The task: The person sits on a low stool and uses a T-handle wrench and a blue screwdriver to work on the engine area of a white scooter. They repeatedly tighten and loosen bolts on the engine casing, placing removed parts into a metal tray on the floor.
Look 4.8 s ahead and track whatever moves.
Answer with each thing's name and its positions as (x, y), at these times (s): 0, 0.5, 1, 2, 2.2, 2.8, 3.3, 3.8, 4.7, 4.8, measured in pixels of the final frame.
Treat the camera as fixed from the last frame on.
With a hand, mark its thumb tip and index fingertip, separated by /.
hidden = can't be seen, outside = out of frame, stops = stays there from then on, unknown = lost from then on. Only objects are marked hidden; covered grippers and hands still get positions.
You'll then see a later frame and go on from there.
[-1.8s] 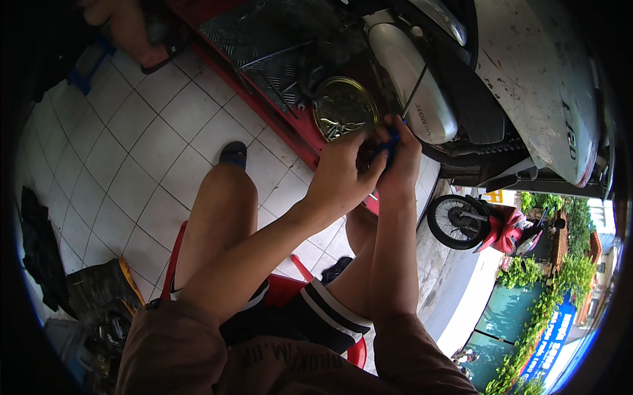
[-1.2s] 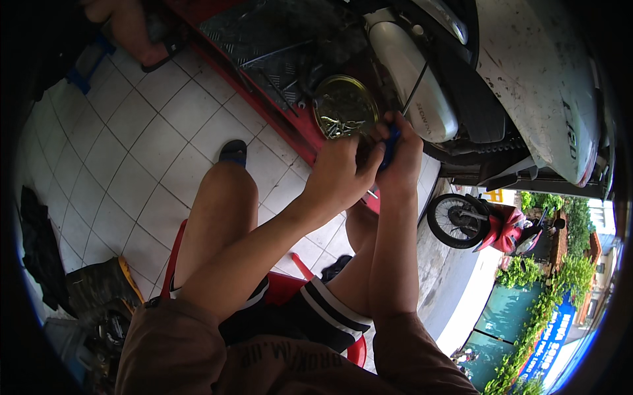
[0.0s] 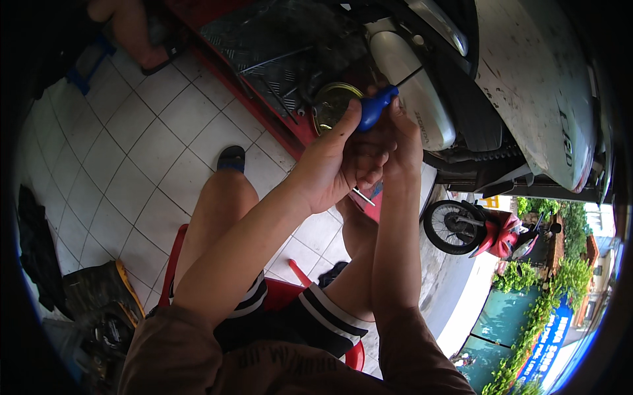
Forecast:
blue-handled screwdriver: (387, 95) (377, 94) (385, 97) (384, 98) (387, 101) (391, 101) (390, 105) (394, 106) (388, 103) (389, 102)
left hand: (343, 100)/(386, 145) (364, 122)/(359, 120) (371, 117)/(366, 134) (370, 131)/(359, 115) (370, 131)/(364, 110) (351, 102)/(391, 138) (383, 139)/(370, 149) (368, 116)/(371, 153) (377, 129)/(364, 120) (370, 121)/(357, 131)
right hand: (400, 94)/(381, 86) (394, 104)/(378, 96) (397, 97)/(377, 89) (400, 100)/(379, 102) (401, 97)/(380, 96) (407, 101)/(387, 91) (402, 105)/(382, 107) (404, 104)/(384, 104) (400, 101)/(377, 99) (399, 101)/(376, 97)

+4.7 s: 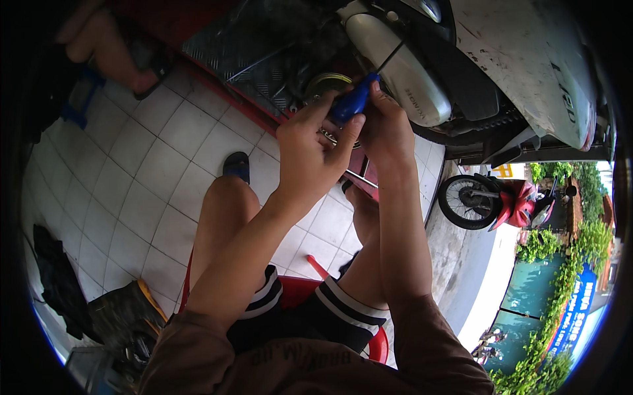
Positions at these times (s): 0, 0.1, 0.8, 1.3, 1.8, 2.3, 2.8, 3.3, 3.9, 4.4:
blue-handled screwdriver: (367, 84) (368, 82) (374, 84) (377, 78) (364, 79) (378, 80) (384, 108) (402, 160) (401, 164) (396, 162)
left hand: (358, 112)/(345, 105) (349, 106)/(341, 118) (358, 127)/(353, 99) (360, 110)/(362, 136) (354, 115)/(338, 112) (364, 122)/(350, 94) (377, 157)/(365, 132) (339, 208)/(327, 191) (330, 189)/(322, 175) (319, 129)/(315, 121)
right hand: (381, 80)/(357, 82) (380, 80)/(356, 81) (384, 79)/(364, 85) (390, 76)/(367, 73) (380, 78)/(361, 85) (390, 73)/(371, 80) (389, 99)/(377, 100) (409, 163)/(412, 173) (415, 170)/(413, 161) (420, 175)/(414, 168)

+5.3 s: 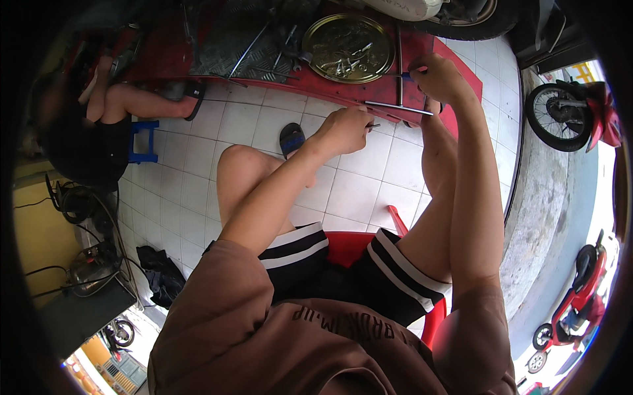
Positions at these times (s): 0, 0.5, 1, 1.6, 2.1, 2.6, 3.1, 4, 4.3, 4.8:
blue-handled screwdriver: (404, 75) (404, 70) (402, 68) (405, 60) (410, 64) (418, 56) (381, 56) (365, 66) stops
metal T-handle wrench: (400, 74) (400, 74) (400, 74) (400, 74) (400, 74) (400, 74) (410, 73) (427, 72) (428, 69) (347, 63)
small metal bolt: (374, 125) (364, 127) (364, 127) (248, 181) (324, 58) (345, 83) hidden hidden hidden (256, 45)
left hand: (361, 129)/(362, 127) (348, 131)/(350, 130) (346, 124)/(350, 123) (249, 183)/(250, 179) (332, 68)/(338, 66) (345, 88)/(345, 86) (364, 101)/(364, 96) (353, 102)/(357, 96) (336, 82)/(330, 82) (264, 42)/(270, 40)
right hand: (417, 71)/(414, 67) (418, 67)/(413, 61) (412, 69)/(408, 60) (415, 70)/(415, 64) (422, 64)/(419, 57) (417, 58)/(416, 51) (391, 63)/(397, 52) (420, 90)/(425, 96) (435, 76)/(438, 90) (392, 96)/(408, 124)

